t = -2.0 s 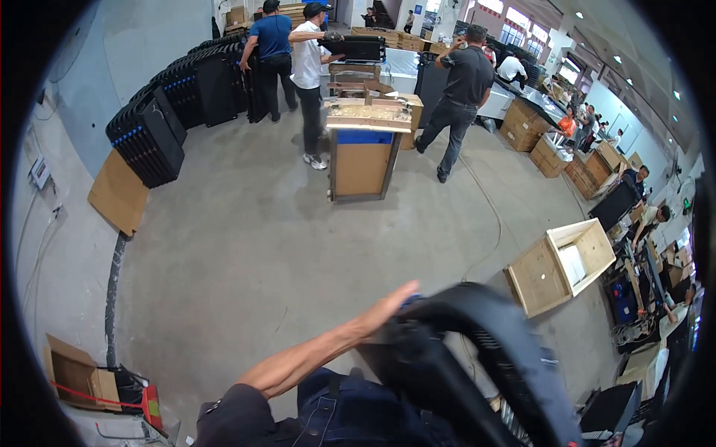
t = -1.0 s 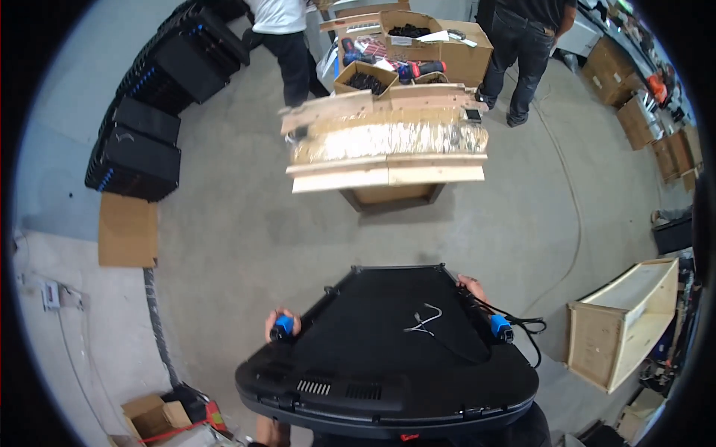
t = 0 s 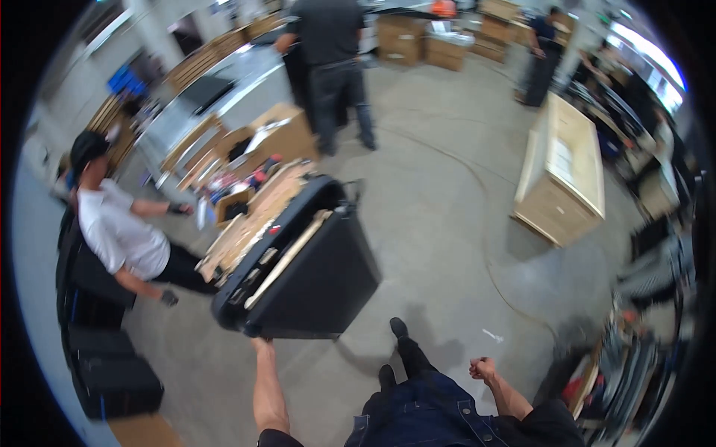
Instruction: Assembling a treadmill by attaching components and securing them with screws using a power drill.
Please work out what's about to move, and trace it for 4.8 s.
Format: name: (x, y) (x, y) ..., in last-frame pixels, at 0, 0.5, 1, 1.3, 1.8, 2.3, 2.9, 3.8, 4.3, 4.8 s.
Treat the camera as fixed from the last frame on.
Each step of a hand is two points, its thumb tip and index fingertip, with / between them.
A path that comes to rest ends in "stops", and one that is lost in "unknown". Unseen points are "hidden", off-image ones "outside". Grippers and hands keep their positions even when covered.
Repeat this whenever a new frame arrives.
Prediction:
assembled black treadmill: (311, 272) (371, 320) stops
treadmill deck board with running belt: hidden (670, 303) (670, 303) (670, 303) (670, 303) (670, 303) (670, 303) (658, 378) (662, 376) hidden
black metal crossbar: hidden hidden hidden hidden hidden (615, 408) (622, 427) hidden hidden (652, 393)
left hand: (243, 325)/(248, 320) (440, 413)/(434, 415) (485, 440)/(478, 441) (513, 444)/(506, 445) (578, 433)/(572, 435) outside (599, 444)/(593, 445) unknown
right hand: (466, 360)/(467, 364) outside outside outside outside (608, 410)/(606, 409) (616, 437)/(612, 439) unknown

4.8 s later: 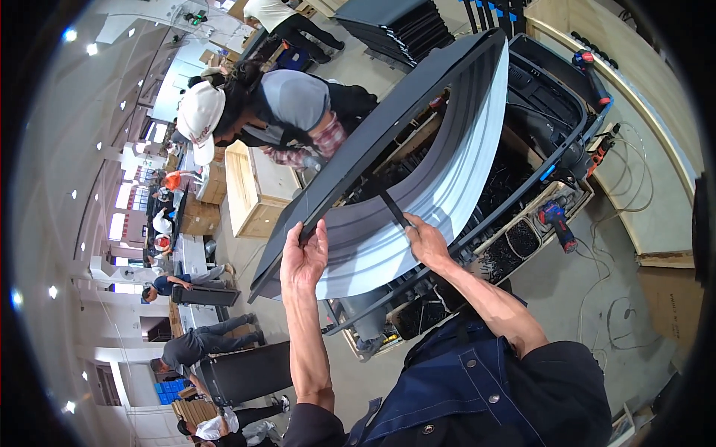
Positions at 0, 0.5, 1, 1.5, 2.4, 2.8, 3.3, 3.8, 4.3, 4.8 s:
treadmill deck board with running belt: (380, 156) (399, 175) (406, 186) (399, 181) (407, 205) (410, 202) (413, 206) (412, 206) (411, 201) (412, 194)
black metal crossbar: (392, 208) (405, 228) (420, 254) (422, 254) hidden hidden hidden hidden hidden hidden
left hand: (299, 222)/(312, 216) (342, 240)/(352, 238) (369, 254)/(379, 251) (376, 260)/(385, 257) (360, 298)/(365, 298) (373, 301)/(376, 298) (378, 305)/(385, 303) (375, 313)/(388, 300) (376, 313)/(380, 299) (378, 311)/(377, 299)
right hand: (409, 228)/(407, 214) (409, 232)/(411, 228) (415, 236)/(418, 239) (534, 120)/(526, 121) (552, 123)/(564, 138) (556, 125)/(567, 138) (564, 131)/(571, 140) (570, 163)/(560, 144) (569, 151)/(572, 143) (563, 150)/(571, 144)

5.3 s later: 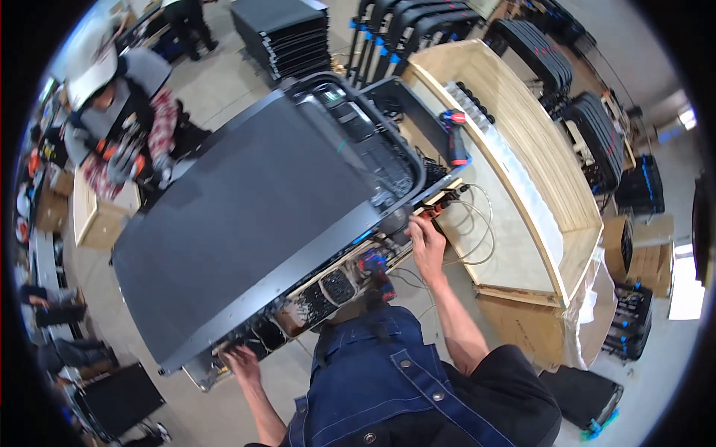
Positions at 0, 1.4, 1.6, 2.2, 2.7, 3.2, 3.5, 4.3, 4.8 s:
treadmill deck board with running belt: (246, 223) (246, 223) (246, 223) (246, 223) (246, 223) (246, 223) (246, 223) (246, 223) (223, 242)
black pneumatic driver: (450, 197) (490, 179) (526, 185) (377, 318) (262, 335) (252, 331) (278, 307) (187, 337) (199, 325)
black bolt: hidden hidden hidden hidden (262, 349) (269, 349) (270, 345) (201, 343) hidden
left hand: (222, 354)/(230, 346) (280, 372)/(281, 372) (262, 355)/(258, 354) (264, 344)/(266, 344) (257, 355)/(258, 348) (266, 361)/(266, 348) (271, 353)/(264, 348) (229, 332)/(246, 328) (218, 334)/(227, 325)
right hand: (412, 226)/(413, 219) (485, 179)/(490, 176) (545, 167)/(531, 161) (398, 315)/(384, 249) (264, 318)/(248, 259) (256, 293)/(245, 266) (278, 270)/(275, 252) (204, 330)/(184, 316) (214, 328)/(192, 298)

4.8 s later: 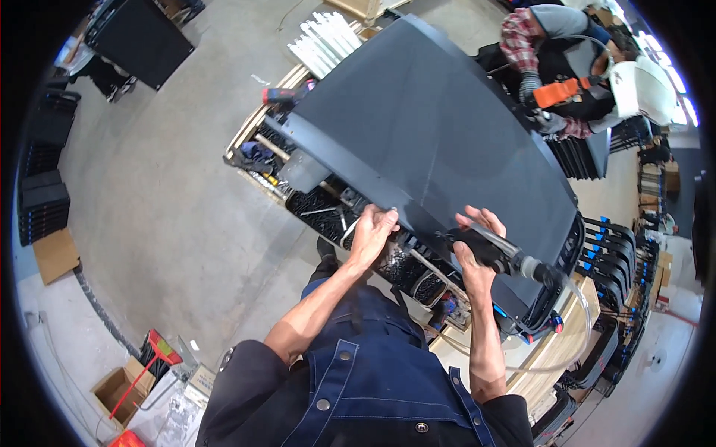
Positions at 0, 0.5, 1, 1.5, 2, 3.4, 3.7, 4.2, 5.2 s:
silver socket wrench: (319, 211) (339, 217) (323, 285) (359, 312) (426, 305) (398, 257) (397, 254) (398, 254) (397, 260)
small black nut: hidden hidden (372, 243) (388, 276) (432, 300) hidden hidden hidden hidden
left hand: (395, 212)/(391, 209) (331, 215)/(329, 208) (335, 273)/(342, 259) (375, 281)/(374, 283) (423, 300)/(424, 288) (423, 231)/(420, 234) (428, 227)/(420, 231) (433, 227)/(428, 230) (432, 235)/(432, 231)
right hand: (455, 244)/(482, 212) (365, 257)/(369, 252) (365, 250)/(365, 246) (396, 274)/(387, 269) (441, 302)/(436, 295) (465, 251)/(484, 219) (469, 248)/(487, 218) (471, 249)/(490, 217) (472, 252)/(494, 225)

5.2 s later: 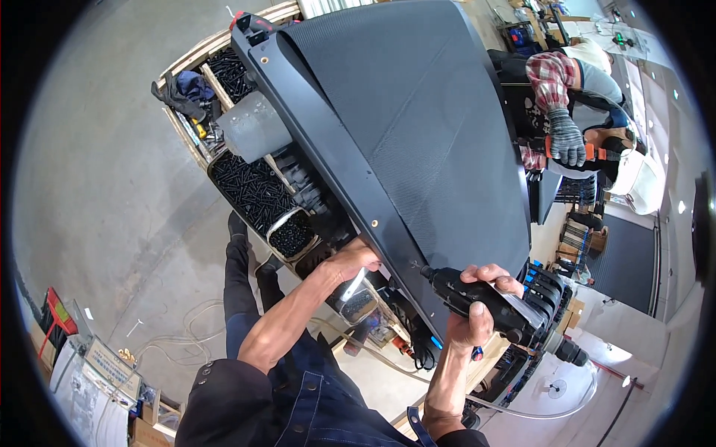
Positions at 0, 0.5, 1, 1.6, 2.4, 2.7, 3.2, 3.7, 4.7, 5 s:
treadmill deck board with running belt: (403, 145) (403, 145) (403, 145) (403, 145) (403, 145) (397, 176) (405, 158) (399, 166) (412, 176) (412, 176)
black pneumatic driver: (492, 306) (485, 297) (486, 298) (481, 286) (433, 405) (435, 419) (409, 353) (421, 359) stops
orange pneumatic screwdriver: hidden hidden hidden hidden hidden hidden (396, 340) (396, 340) (414, 395) (425, 406)
silver socket wrench: (354, 285) (358, 279) (372, 290) (334, 281) (257, 191) stops
left hand: (389, 254)/(391, 249) (392, 250)/(394, 246) (380, 235)/(383, 244) (350, 251)/(347, 247) (362, 256)/(357, 240) (368, 216)/(359, 205) (362, 197)/(355, 204) (355, 211)/(341, 219) (322, 277)/(318, 256) (313, 269)/(313, 265)
right hand: (476, 307)/(503, 278) (474, 305)/(499, 275) (467, 309)/(495, 268) (472, 276)/(500, 264) (454, 402)/(448, 399) (437, 409)/(436, 412) (405, 348)/(409, 351) (384, 353)/(385, 351) (424, 402)/(417, 393) (439, 408)/(435, 397)

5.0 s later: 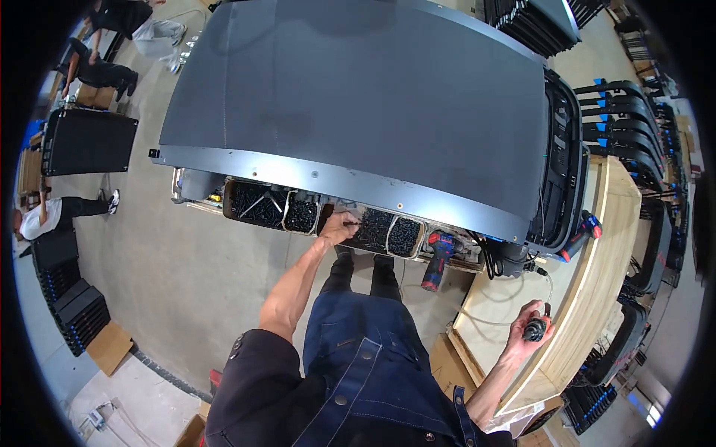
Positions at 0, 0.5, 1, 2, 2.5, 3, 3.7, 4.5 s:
orange pneumatic screwdriver: (536, 327) (546, 376) (512, 354) (580, 307) (576, 267) (569, 253) (563, 240) (572, 250)
handful of small black screws: (352, 223) (353, 232) (373, 256) (493, 256) (510, 245) (481, 283) stops
left hand: (358, 229)/(358, 225) (350, 229)/(358, 224) (369, 247)/(381, 250) (492, 247)/(497, 256) (506, 231)/(509, 249) (479, 276)/(487, 272) (492, 282)/(489, 283) (485, 281)/(485, 281)
right hand: (557, 325)/(547, 311) (565, 375)/(574, 356) (519, 354)/(546, 320) (580, 301)/(595, 284) (551, 253)/(578, 239) (543, 242)/(568, 226) (536, 242)/(553, 221) (544, 244)/(561, 228)

